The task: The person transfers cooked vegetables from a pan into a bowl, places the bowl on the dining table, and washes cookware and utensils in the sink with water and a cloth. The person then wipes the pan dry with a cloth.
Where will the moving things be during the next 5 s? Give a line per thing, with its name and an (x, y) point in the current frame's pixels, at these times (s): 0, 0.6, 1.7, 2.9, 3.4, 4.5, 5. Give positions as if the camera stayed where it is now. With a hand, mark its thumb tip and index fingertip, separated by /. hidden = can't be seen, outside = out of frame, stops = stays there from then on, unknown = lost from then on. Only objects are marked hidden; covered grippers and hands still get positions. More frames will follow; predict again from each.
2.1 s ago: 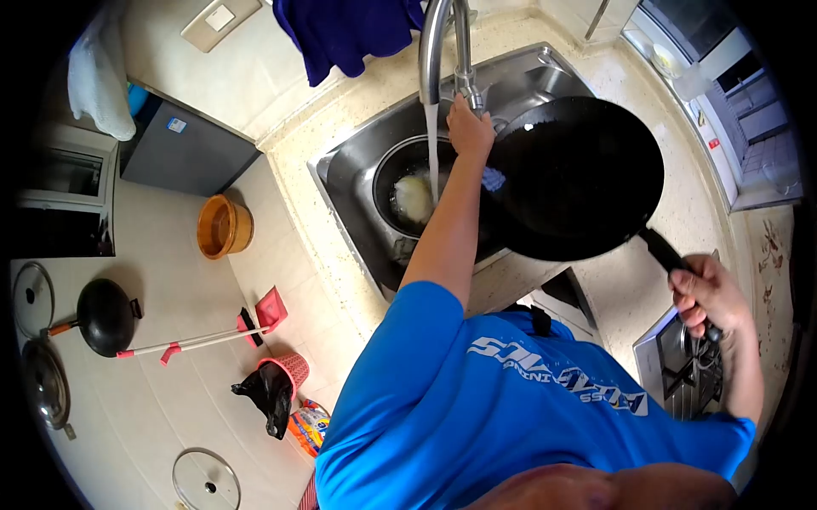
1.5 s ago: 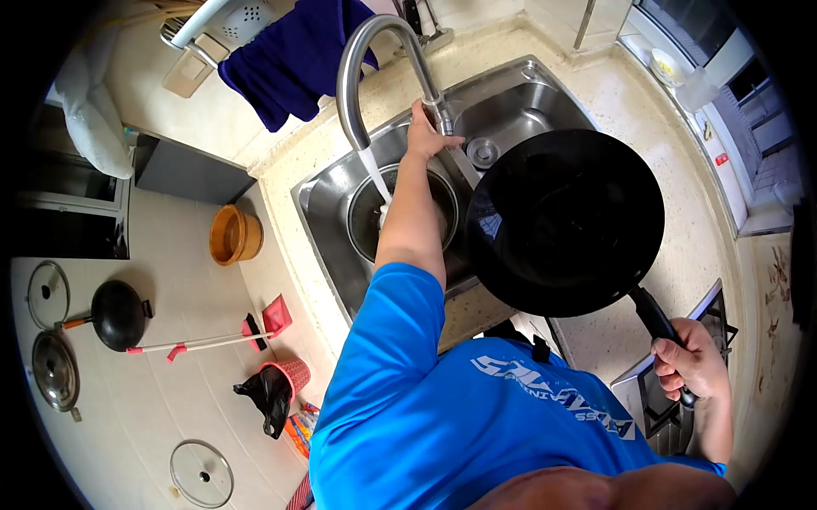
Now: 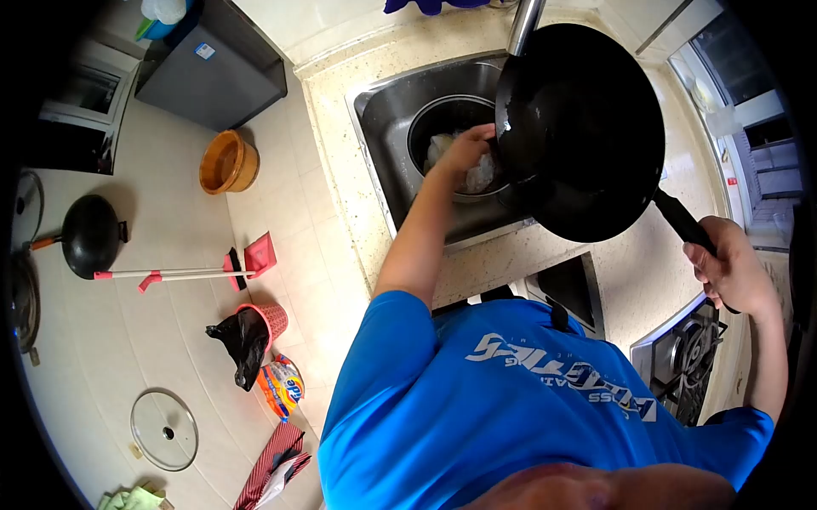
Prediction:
black wok: (581, 133) (621, 202) (633, 201) stops
white cloth with yellow trim: (457, 161) (459, 155) (461, 137) (464, 130) (464, 134) (453, 160) (476, 180)
left hand: (487, 147)/(493, 132) (470, 171)/(459, 158) (445, 122)/(457, 119) (474, 110)/(487, 105) (475, 104)/(482, 113) (430, 136)/(447, 140) (430, 162)/(453, 162)
right hand: (687, 248)/(701, 262) (669, 319)/(667, 334) (562, 242)/(551, 233) (459, 140)/(452, 151) (446, 157)/(454, 147) (455, 168)/(467, 163) (543, 160)/(529, 160)

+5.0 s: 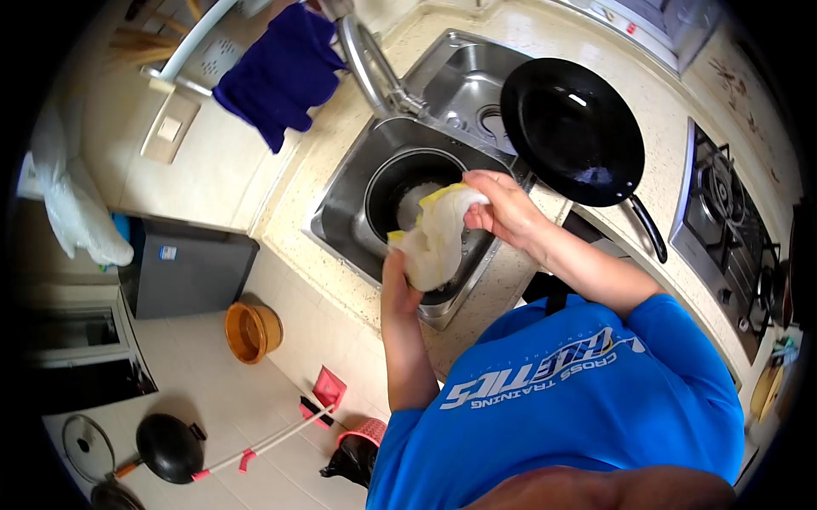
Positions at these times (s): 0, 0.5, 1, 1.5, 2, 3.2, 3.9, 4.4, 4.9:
black wok: (572, 131) (572, 131) (570, 140) (556, 142) (560, 147) (559, 140) (555, 147) (552, 98) (429, 127)
white cloth with yellow trim: (434, 236) (448, 223) (569, 105) (589, 111) (537, 95) (619, 177) (471, 147) (437, 230) (479, 200)
left hand: (393, 247)/(411, 230) (398, 258)/(419, 214) (570, 85)/(550, 78) (607, 113)/(606, 98) (546, 114)/(551, 102) (635, 200)/(638, 189) (464, 166)/(466, 145) (424, 238)/(408, 220) (543, 223)/(553, 183)
right hand: (469, 179)/(459, 187) (652, 184)/(654, 178) (653, 222)/(652, 231) (646, 230)/(650, 237) (647, 228)/(647, 232) (649, 231)/(650, 233) (649, 225)/(649, 220) (660, 195)/(667, 196) (611, 269)/(611, 258)

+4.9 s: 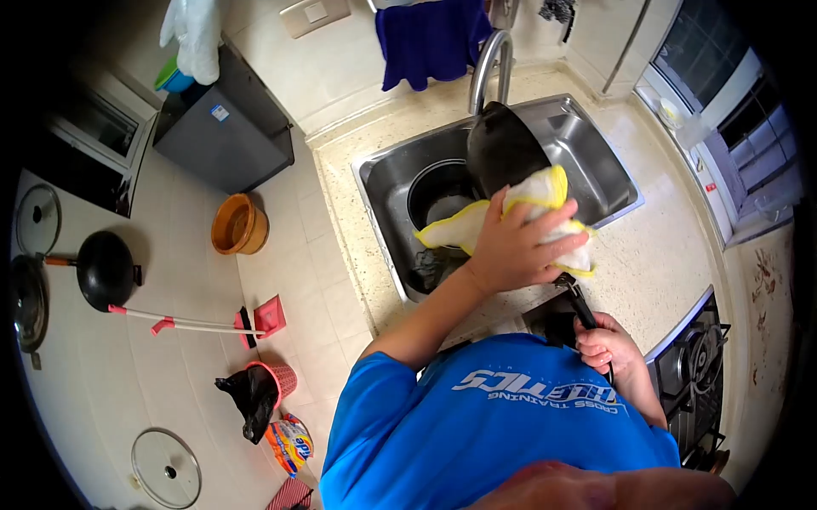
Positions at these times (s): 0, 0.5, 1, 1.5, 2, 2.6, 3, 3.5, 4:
black wok: (508, 153) (501, 243) (410, 210) (388, 208) (400, 253) (397, 246) (408, 293) (413, 390) (268, 454)
white cloth with yellow trim: (517, 219) (448, 150) (473, 283) (433, 297) hidden hidden hidden (374, 450) (323, 481)
left hand: (552, 268)/(578, 239) (433, 163)/(455, 161) (456, 211)/(470, 197) (390, 259)/(415, 244) unknown
right hand: (582, 339)/(586, 331) (595, 374)/(603, 364) (529, 339)/(536, 327) (489, 314)/(496, 308) (513, 366)/(521, 359) (507, 371)/(516, 366) (543, 378)/(549, 369) (554, 415)/(554, 403) (305, 485)/(294, 464)

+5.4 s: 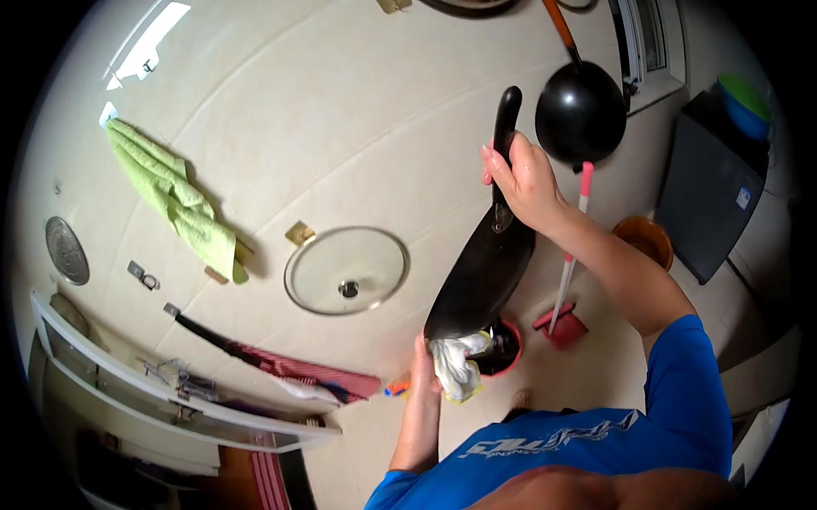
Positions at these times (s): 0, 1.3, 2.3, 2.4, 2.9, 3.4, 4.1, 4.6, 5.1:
black wok: (485, 274) (454, 120) (444, 119) (443, 120) (435, 128) (455, 182) (454, 207) (441, 267) (447, 263)
white cloth with yellow trim: (458, 365) (413, 300) (426, 285) (413, 261) (388, 238) (440, 182) (443, 207) (469, 225) (427, 229)
left hand: (422, 327)/(450, 324) (404, 283)/(414, 281) (415, 266)/(424, 264) (399, 248)/(410, 245) (365, 237)/(379, 222) (446, 218)/(432, 191) (459, 229)/(445, 211) (483, 242)/(486, 228) (445, 229)/(441, 216)
right hand: (483, 154)/(498, 158) (399, 22)/(426, 33) (400, 23)/(427, 27) (402, 24)/(425, 28) (394, 16)/(425, 21) (405, 75)/(420, 91) (423, 108)/(435, 130) (429, 126)/(446, 150) (447, 123)/(466, 156)

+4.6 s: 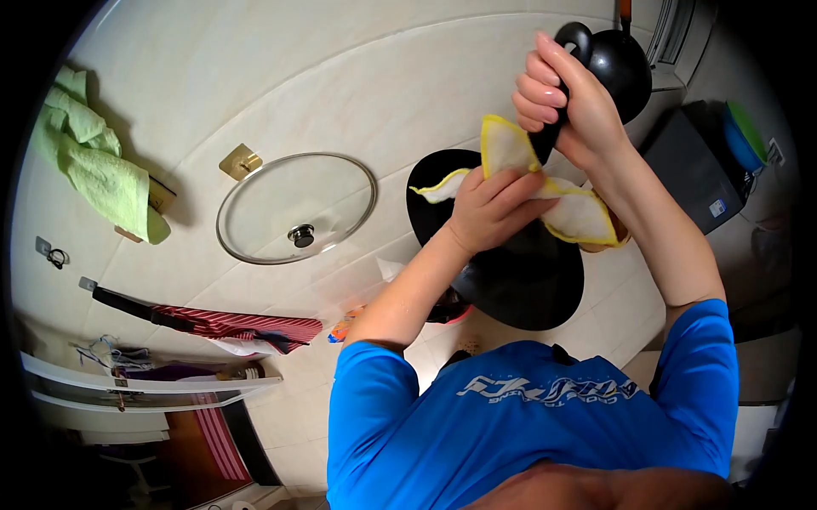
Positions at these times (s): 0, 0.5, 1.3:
black wok: (508, 252) (525, 252) (495, 212)
white cloth with yellow trim: (523, 185) (440, 171) (476, 285)
left hand: (534, 210)/(554, 198) (465, 175)/(465, 158) (462, 251)/(478, 256)
right hand: (538, 37)/(558, 82) (590, 52)/(604, 110) (568, 8)/(578, 51)

